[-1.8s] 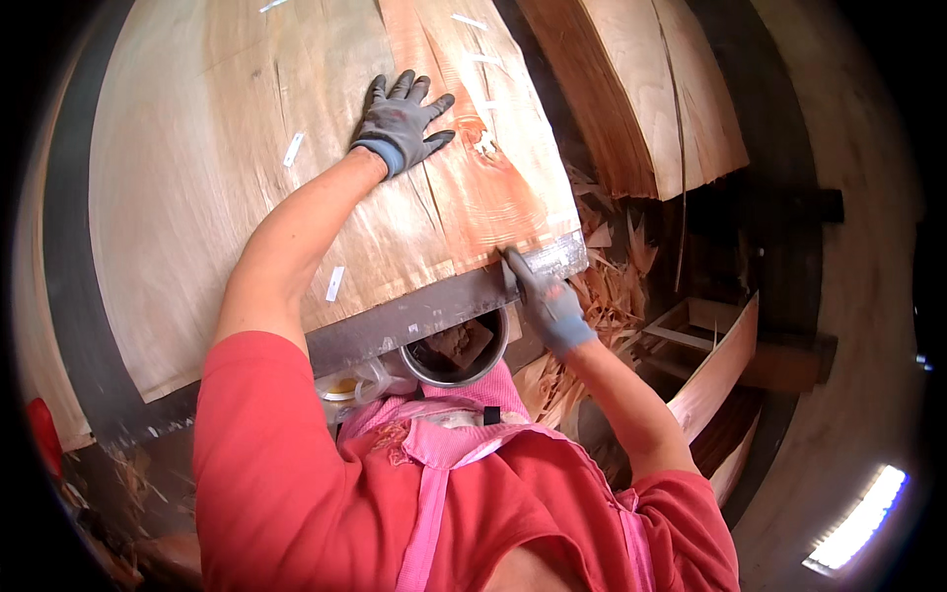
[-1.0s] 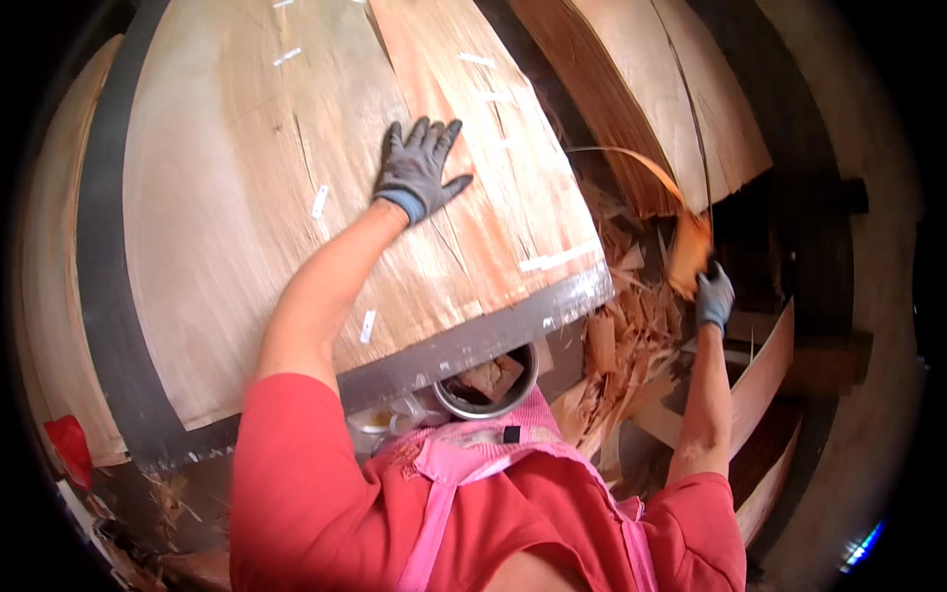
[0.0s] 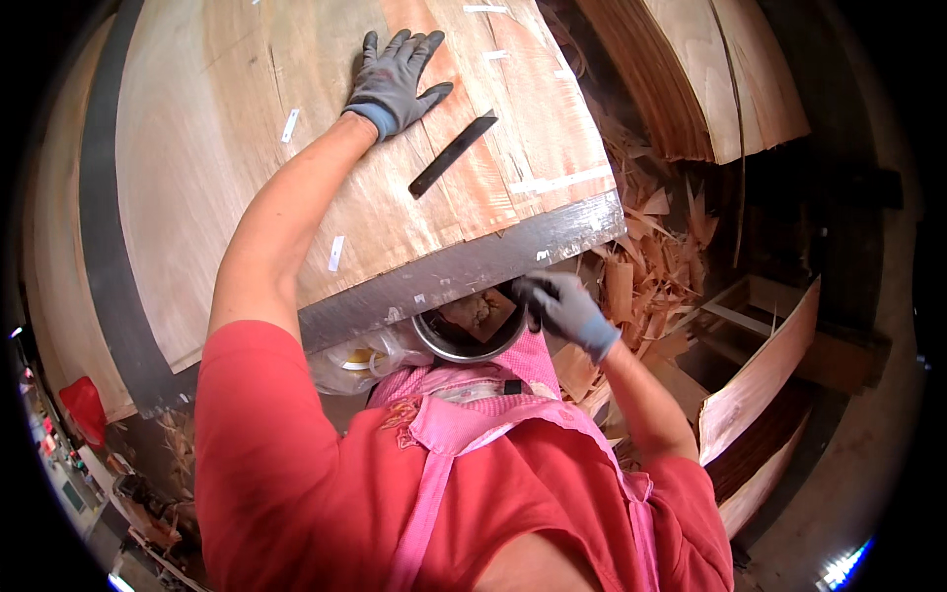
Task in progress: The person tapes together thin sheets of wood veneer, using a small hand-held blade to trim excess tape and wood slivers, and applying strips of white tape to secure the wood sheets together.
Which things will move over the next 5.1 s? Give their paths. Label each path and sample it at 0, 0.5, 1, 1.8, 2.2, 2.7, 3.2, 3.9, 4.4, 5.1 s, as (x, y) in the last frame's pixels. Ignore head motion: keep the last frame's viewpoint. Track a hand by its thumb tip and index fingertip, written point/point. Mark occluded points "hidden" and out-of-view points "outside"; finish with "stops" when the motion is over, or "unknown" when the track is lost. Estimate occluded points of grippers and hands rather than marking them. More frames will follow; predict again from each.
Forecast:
short white tape strip: hidden hidden (351, 375) (341, 421) (337, 349) (396, 325) (455, 301) (301, 111) outside outside
left hand: (445, 83)/(440, 33) (445, 44)/outside (343, 389)/(345, 364) (323, 411)/(326, 405) (331, 345)/(330, 323) (419, 324)/(413, 261) (444, 313)/(453, 294) (292, 136)/(308, 131) outside/(310, 5) outside
right hand: (523, 287)/(518, 292) (525, 351)/(517, 352) (522, 371)/(516, 373) (505, 356)/(500, 351) (441, 367)/(433, 330) (446, 361)/(437, 349) (475, 296)/(466, 284) (540, 100)/(538, 82) outside outside

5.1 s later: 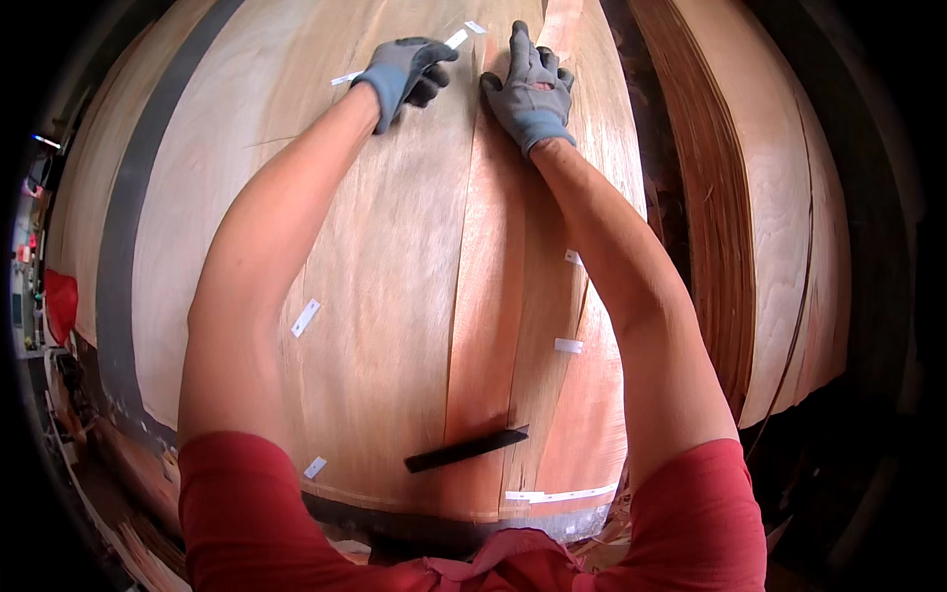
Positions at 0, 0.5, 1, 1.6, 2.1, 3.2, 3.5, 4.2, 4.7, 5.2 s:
short white tape strip: (454, 41) hidden hidden (411, 35) (468, 104) outside (502, 12) (496, 23) (491, 22) (486, 20)
short white tape strip: hidden (494, 52) (482, 56) (486, 55) (474, 54) stops
left hand: (448, 50)/(450, 59) (486, 53)/(487, 66) (463, 62)/(466, 75) (406, 48)/(410, 54) (453, 115)/(459, 113) (517, 161)/(508, 141) stops
right hand: (483, 79)/(519, 27) (477, 78)/(523, 22) (484, 78)/(518, 28) (477, 79)/(471, 61) (488, 81)/(490, 66) outside (487, 0)/(503, 13) (503, 18)/(529, 20) (478, 35)/(490, 12) (526, 31)/(512, 15)

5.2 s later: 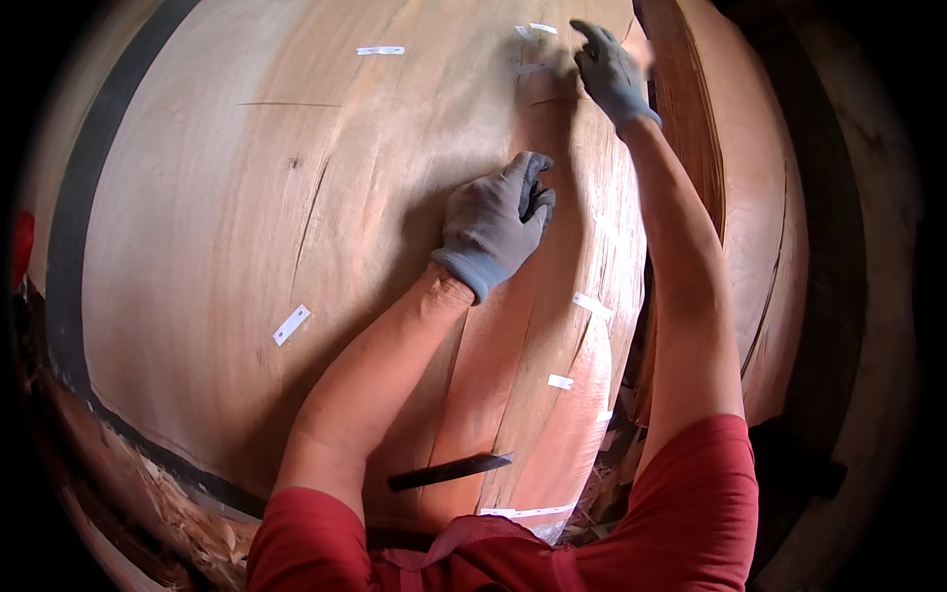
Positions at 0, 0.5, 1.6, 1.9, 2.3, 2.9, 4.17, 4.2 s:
flat black hand blade: (451, 471) (451, 471) (457, 456) (485, 465) outside (531, 570) outside outside
short curled veneer offcut: (638, 53) (684, 150) hidden hidden hidden hidden hidden hidden
left hand: (554, 199)/(555, 169) (541, 191)/(543, 161) (231, 470)/(229, 436) (217, 483)/(218, 465) (355, 524)/(372, 506) (398, 504)/(432, 486) (269, 497)/(268, 485) (282, 497)/(281, 485)
right hand: (589, 56)/(579, 35) (682, 204)/(694, 178) (438, 460)/(448, 438) (465, 474)/(482, 457) outside/(562, 579) (517, 578)/(520, 556) outside/(326, 588) outside/(322, 585)

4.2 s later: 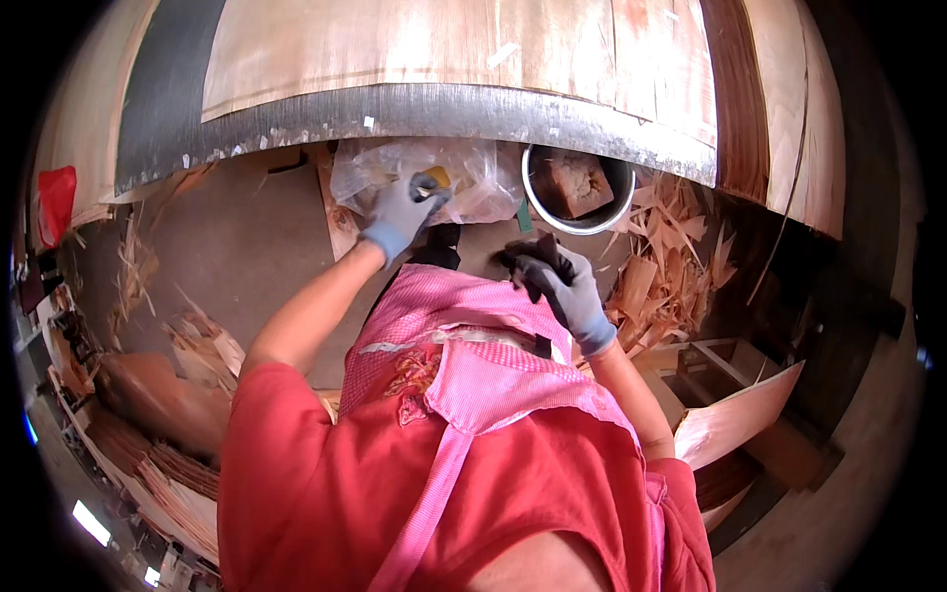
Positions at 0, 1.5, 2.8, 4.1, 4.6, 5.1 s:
flat black hand blade: (545, 275) (602, 183) (593, 204) (612, 253) (608, 261) (648, 262)
long white perforated tape strip: (426, 192) (520, 208) (641, 229) (592, 233) (588, 259) (627, 199)
left hand: (442, 201)/(438, 191) (430, 190)/(420, 144) (543, 216)/(544, 212) (605, 195)/(582, 220) (576, 245)/(583, 237) (574, 184)/(572, 185)
right hand: (529, 268)/(517, 257) (554, 215)/(537, 191) (599, 226)/(602, 199) (604, 250)/(599, 238) (602, 271)/(599, 255) (659, 251)/(653, 240)

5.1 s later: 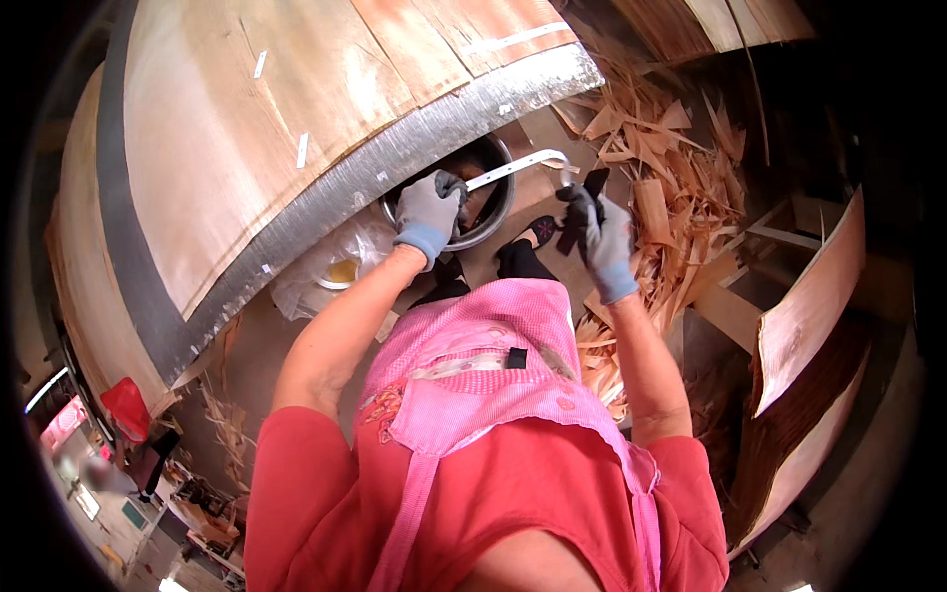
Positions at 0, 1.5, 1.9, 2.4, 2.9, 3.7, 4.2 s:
flat black hand blade: (583, 210) (419, 294) (420, 346) (468, 220) (500, 139) (499, 24) (453, 14)
long white perforated tape strip: (515, 166) hidden (386, 307) (413, 256) (421, 189) (458, 66) (458, 73)
left hand: (459, 190)/(461, 191) (374, 351)/(378, 342) (365, 339)/(369, 316) (400, 276)/(420, 241) (404, 183)/(422, 177) (442, 79)/(447, 92) (448, 74)/(447, 97)
right hand: (581, 194)/(572, 185) (414, 335)/(391, 285) (415, 354)/(401, 343) (423, 234)/(415, 230) (451, 158)/(451, 154) (501, 17)/outside (466, 16)/outside

